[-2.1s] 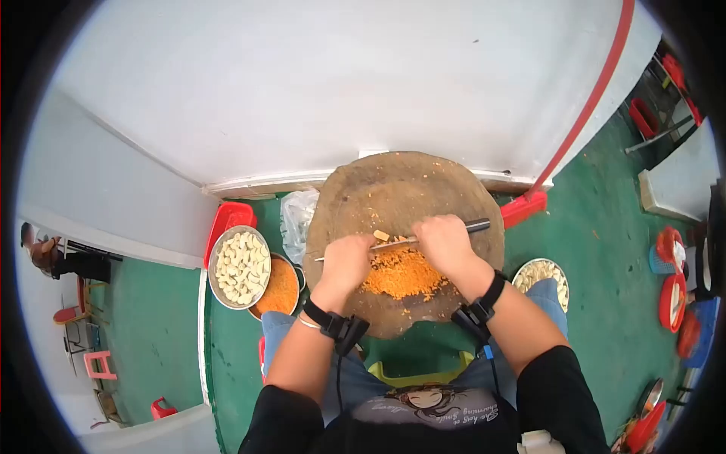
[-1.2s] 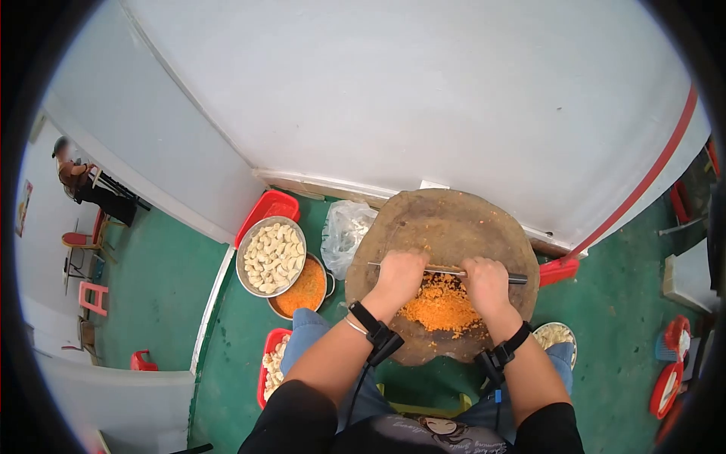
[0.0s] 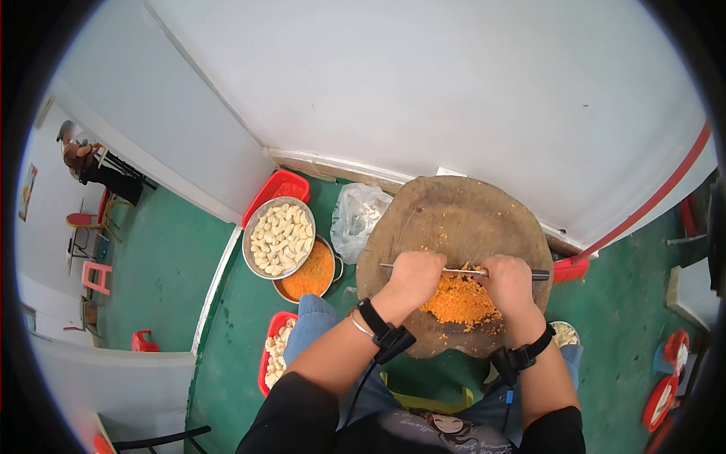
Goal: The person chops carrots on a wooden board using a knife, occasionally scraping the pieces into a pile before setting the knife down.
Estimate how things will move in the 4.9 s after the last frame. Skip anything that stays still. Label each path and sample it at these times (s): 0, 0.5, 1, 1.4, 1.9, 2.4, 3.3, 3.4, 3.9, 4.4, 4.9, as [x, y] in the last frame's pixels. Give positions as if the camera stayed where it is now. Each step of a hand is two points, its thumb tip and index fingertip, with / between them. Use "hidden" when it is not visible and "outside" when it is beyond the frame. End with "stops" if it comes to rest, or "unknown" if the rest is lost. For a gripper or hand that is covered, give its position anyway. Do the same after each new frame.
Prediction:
cleaver with black handle: [463, 271] [467, 274] [469, 277] [468, 277] [465, 278] [467, 271] [489, 219] [488, 230] [498, 242] [503, 215] [489, 287]
left hand: [431, 271]/[433, 272] [435, 272]/[439, 271] [432, 275]/[435, 274] [433, 275]/[435, 273] [429, 276]/[433, 275] [430, 265]/[433, 266] [447, 222]/[458, 212] [443, 233]/[454, 224] [444, 252]/[451, 239] [434, 252]/[437, 238] [451, 278]/[457, 266]
right hand: [480, 279]/[489, 275] [483, 280]/[491, 277] [489, 275]/[490, 279] [490, 275]/[490, 278] [486, 278]/[488, 281] [489, 275]/[488, 278] [521, 226]/[512, 217] [520, 239]/[512, 228] [529, 253]/[525, 244] [533, 235]/[532, 223] [516, 300]/[510, 289]

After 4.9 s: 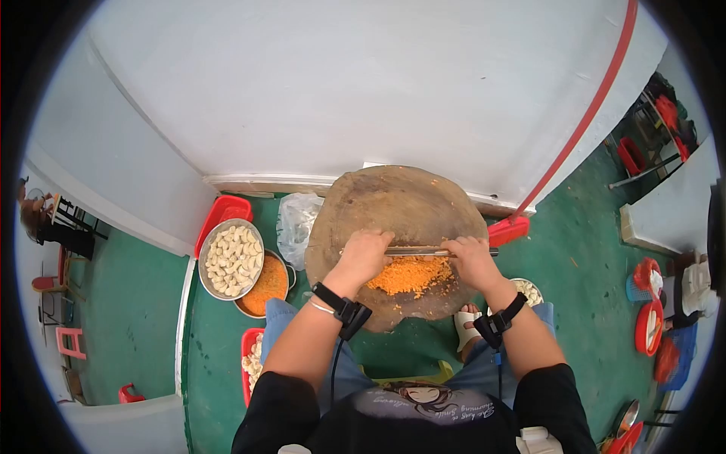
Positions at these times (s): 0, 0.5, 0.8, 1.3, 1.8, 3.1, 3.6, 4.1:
cleaver with black handle: [424, 251] [415, 242] [414, 243] [415, 245] [412, 239] [400, 205] [412, 236] [409, 242]
left hand: [387, 250]/[390, 239] [389, 250]/[386, 246] [388, 252]/[384, 247] [386, 254]/[381, 252] [387, 250]/[383, 245] [363, 226]/[360, 222] [384, 247]/[379, 244] [383, 251]/[378, 249]
right hand: [454, 258]/[445, 249] [429, 242]/[434, 238] [429, 245]/[433, 242] [429, 245]/[433, 242] [428, 240]/[429, 238] [541, 351]/[533, 356] [431, 240]/[428, 223] [428, 242]/[428, 237]

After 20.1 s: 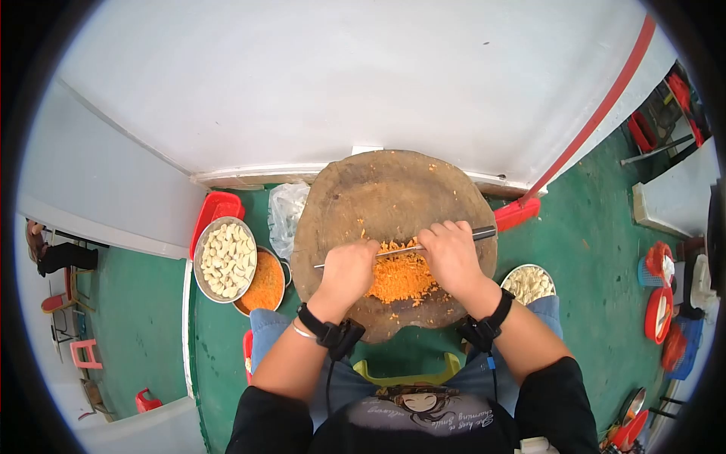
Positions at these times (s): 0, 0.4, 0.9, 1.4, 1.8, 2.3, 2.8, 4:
cleaver with black handle: [405, 250] [407, 252] [406, 248] [407, 244] [404, 240] [405, 237] [406, 236] [438, 238]
left hand: [371, 260]/[369, 257] [371, 263]/[369, 261] [372, 258]/[370, 256] [372, 254]/[372, 253] [373, 249]/[372, 248] [370, 248]/[370, 247] [372, 246]/[372, 245] [404, 249]/[403, 248]
right hand: [427, 245]/[428, 247] [427, 246]/[429, 249] [427, 243]/[429, 245] [427, 244]/[431, 240] [426, 237]/[429, 237] [428, 236]/[428, 235] [426, 236]/[429, 234] [455, 239]/[460, 233]

